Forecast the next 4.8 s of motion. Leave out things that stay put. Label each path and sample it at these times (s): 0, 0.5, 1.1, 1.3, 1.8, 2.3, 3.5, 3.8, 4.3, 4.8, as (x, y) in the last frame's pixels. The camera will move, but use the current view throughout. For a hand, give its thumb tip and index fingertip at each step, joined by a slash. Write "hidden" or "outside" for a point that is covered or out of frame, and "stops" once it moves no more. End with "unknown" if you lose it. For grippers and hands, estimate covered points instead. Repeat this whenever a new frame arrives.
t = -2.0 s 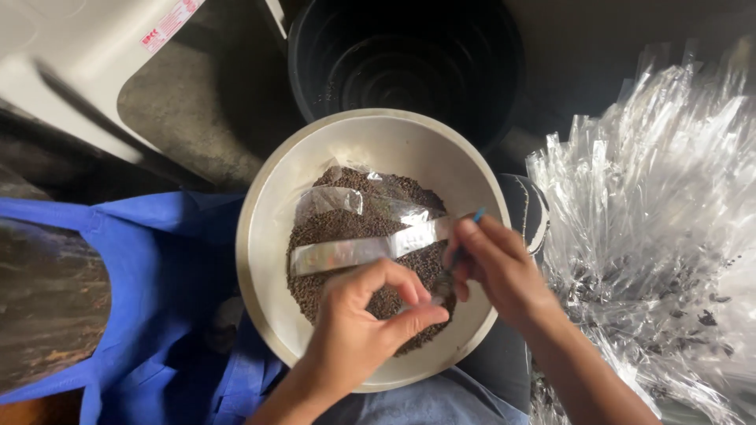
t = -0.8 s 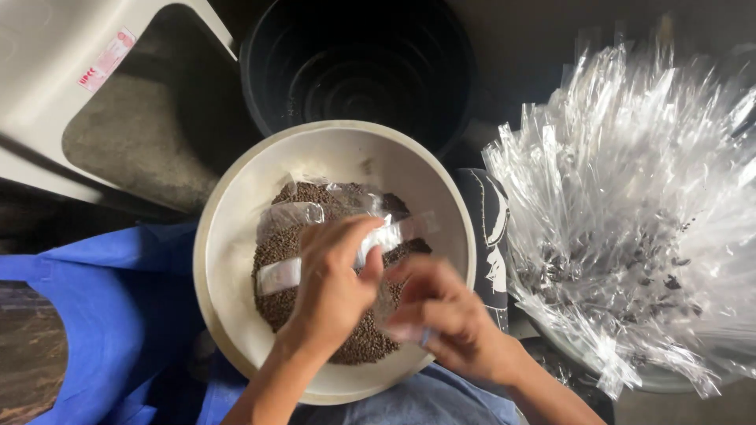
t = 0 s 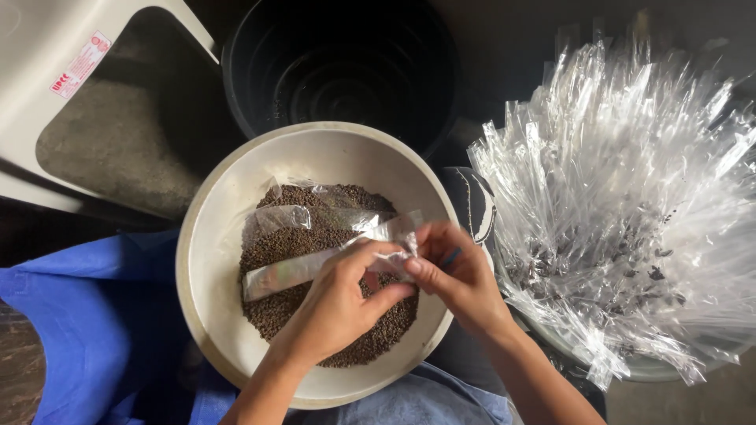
small blue measuring spoon: (450, 259) (558, 267) (511, 269) (490, 270) (414, 273) hidden (422, 233) (445, 257) (488, 263) (523, 269)
narrow clear plastic sleeve: (397, 257) (507, 188) hidden hidden hidden hidden hidden hidden hidden hidden
narrow clear plastic sleeve: hidden hidden hidden (408, 297) (386, 312) (424, 244) (382, 236) (397, 260) (392, 199) hidden
left hand: (411, 293)/(407, 255) (402, 170)/(401, 173) (413, 238)/(414, 227) (359, 331)/(314, 328) (407, 324)/(380, 300) (365, 280)/(378, 302) (381, 241)/(379, 233) (385, 258)/(382, 257) (342, 130)/(352, 145) (397, 193)/(398, 189)
right hand: (408, 265)/(412, 250) (530, 255)/(533, 248) (384, 257)/(377, 255) (374, 267)/(372, 269) (415, 255)/(411, 274) (482, 191)/(476, 195) (392, 235)/(403, 241) (420, 266)/(422, 286) (445, 287)/(442, 290) (545, 239)/(516, 257)

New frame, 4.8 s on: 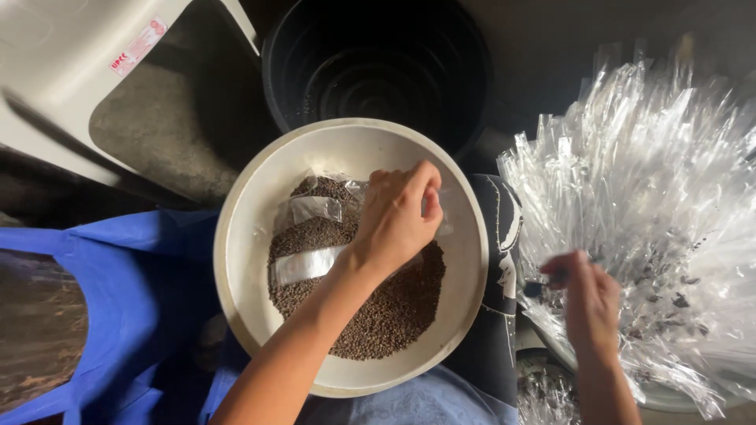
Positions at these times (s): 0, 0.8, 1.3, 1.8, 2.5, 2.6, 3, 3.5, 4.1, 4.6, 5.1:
small blue measuring spoon: (548, 282) (444, 252) (448, 276) (454, 307) (458, 246) (473, 268) hidden hidden hidden (462, 262) (454, 257)
narrow clear plastic sleeve: hidden (403, 305) (398, 244) (402, 245) (429, 262) (424, 266) (396, 218) hidden hidden hidden hidden
narrow clear plastic sleeve: hidden hidden hidden hidden hidden hidden hidden hidden (391, 294) (432, 296) (410, 247)
left hand: (430, 195)/(433, 192) (418, 314)/(393, 308) (432, 234)/(398, 226) (379, 219)/(384, 216) (426, 281)/(424, 267) (411, 262)/(407, 259) (371, 165)/(372, 175) (440, 205)/(434, 210) (439, 315)/(408, 303) (455, 312)/(426, 268) (468, 242)/(435, 220)
right hand: (574, 255)/(542, 270) (448, 224)/(438, 243) (399, 290)/(396, 277) (491, 310)/(419, 299) (428, 257)/(427, 252) (449, 273)/(444, 296) (423, 289)/(423, 301) (603, 261)/(579, 253) (402, 241)/(398, 260) (463, 255)/(450, 264) (425, 266)/(418, 225)

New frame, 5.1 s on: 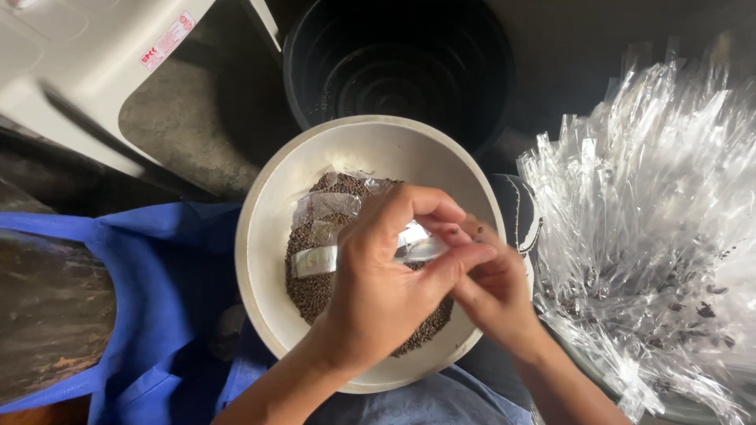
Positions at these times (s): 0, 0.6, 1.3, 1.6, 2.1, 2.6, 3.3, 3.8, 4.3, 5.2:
small blue measuring spoon: (471, 260) (463, 255) (413, 258) (430, 258) (460, 258) (493, 258) hidden hidden (478, 248) (524, 238)
narrow clear plastic sleeve: (428, 248) (441, 227) (418, 231) (496, 233) (475, 216) (457, 267) (445, 245) hidden hidden hidden
narrow clear plastic sleeve: hidden hidden hidden hidden hidden hidden hidden hidden (452, 223) (454, 287)
left hand: (489, 246)/(457, 222) (456, 237)/(443, 191) (432, 208)/(404, 213) (450, 264)/(456, 288) (427, 263)/(455, 264) (446, 286)/(442, 280) (405, 165)/(410, 175) (444, 212)/(443, 211) (469, 226)/(477, 218) (480, 306)/(456, 266)
right hand: (441, 267)/(435, 226) (429, 257)/(443, 259) (398, 266)/(415, 268) (556, 203)/(550, 215) (473, 230)/(448, 226) (466, 262)/(456, 263) (484, 323)/(482, 329) (605, 271)/(615, 266) (456, 251)/(446, 218) (536, 232)/(499, 243)

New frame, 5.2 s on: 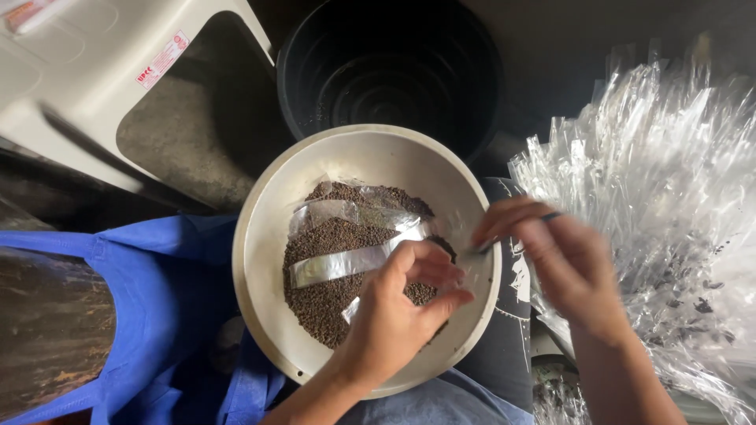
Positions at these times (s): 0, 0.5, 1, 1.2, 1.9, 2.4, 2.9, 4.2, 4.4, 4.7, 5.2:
small blue measuring spoon: (510, 234) (489, 235) (474, 237) (469, 237) hidden hidden hidden hidden (557, 232) hidden hidden
narrow clear plastic sleeve: (446, 286) (456, 256) (455, 236) (440, 241) (444, 249) (608, 220) hidden hidden hidden hidden hidden
narrow clear plastic sleeve: hidden hidden hidden hidden hidden hidden hidden (453, 241) (463, 226) (456, 248) (448, 260)
left hand: (472, 304)/(447, 265) (491, 293)/(489, 253) (418, 264)/(440, 246) (433, 253)/(442, 258) (442, 235)/(434, 243) (456, 217)/(446, 211) (462, 228)/(468, 211) (479, 291)/(478, 246) (407, 229)/(414, 227) (431, 267)/(448, 259) (443, 277)/(436, 264)
right hand: (521, 228)/(487, 241) (471, 252)/(471, 261) (460, 263)/(441, 238) (441, 237)/(457, 239) (448, 263)/(438, 266) (604, 269)/(603, 275) (410, 248)/(408, 256) (458, 251)/(451, 257) (523, 225)/(534, 240) (467, 257)/(448, 224) (455, 260)/(448, 253)

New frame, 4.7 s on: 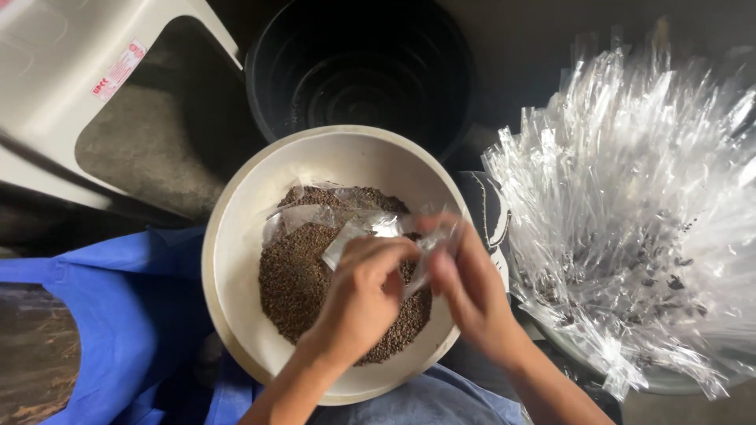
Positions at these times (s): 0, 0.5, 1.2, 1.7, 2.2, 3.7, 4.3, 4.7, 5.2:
small blue measuring spoon: hidden hidden hidden (538, 264) hidden (439, 235) (447, 256) (415, 258) (380, 260)
narrow clear plastic sleeve: (428, 250) (421, 262) (422, 212) hidden hidden hidden hidden hidden hidden
narrow clear plastic sleeve: (352, 236) (352, 236) (352, 236) (349, 266) (346, 297) (416, 234) (422, 271) (372, 211) hidden
left hand: (405, 270)/(421, 261) (415, 280)/(409, 267) (381, 149)/(392, 162) (418, 194)/(418, 197) (376, 314)/(322, 295) (409, 251)/(421, 268) (418, 264)/(411, 259) (326, 162)/(341, 175) (427, 202)/(420, 208)
right hand: (435, 259)/(417, 227) (429, 261)/(421, 254) (467, 281)/(462, 282) (550, 239)/(526, 252) (391, 260)/(377, 251) (418, 234)/(426, 246) (426, 260)/(426, 288) (418, 280)/(414, 292) (615, 236)/(593, 231)

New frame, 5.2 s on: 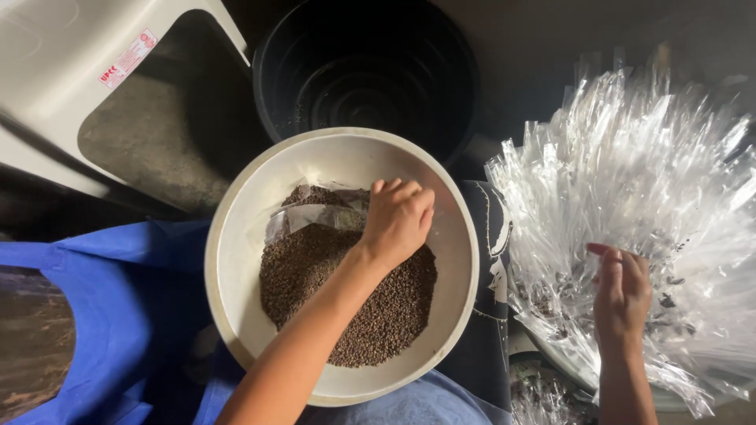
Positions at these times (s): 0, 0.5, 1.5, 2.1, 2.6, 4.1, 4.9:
small blue measuring spoon: (385, 262) (353, 262) hidden (424, 341) (454, 248) (544, 277) (428, 255)
narrow clear plastic sleeve: (386, 254) (378, 261) (384, 261) (384, 273) (425, 256) hidden hidden
left hand: (431, 208)/(424, 213) (413, 286)/(387, 293) (432, 256)/(395, 250) (377, 235)/(386, 223) (427, 268)/(440, 272) (416, 207)/(421, 205) (405, 319)/(384, 312)
right hand: (614, 251)/(592, 245) (389, 247)/(393, 258) (389, 297)/(381, 288) (407, 329)/(386, 330) (427, 244)/(440, 251) (568, 252)/(536, 265) (428, 228)/(421, 253)

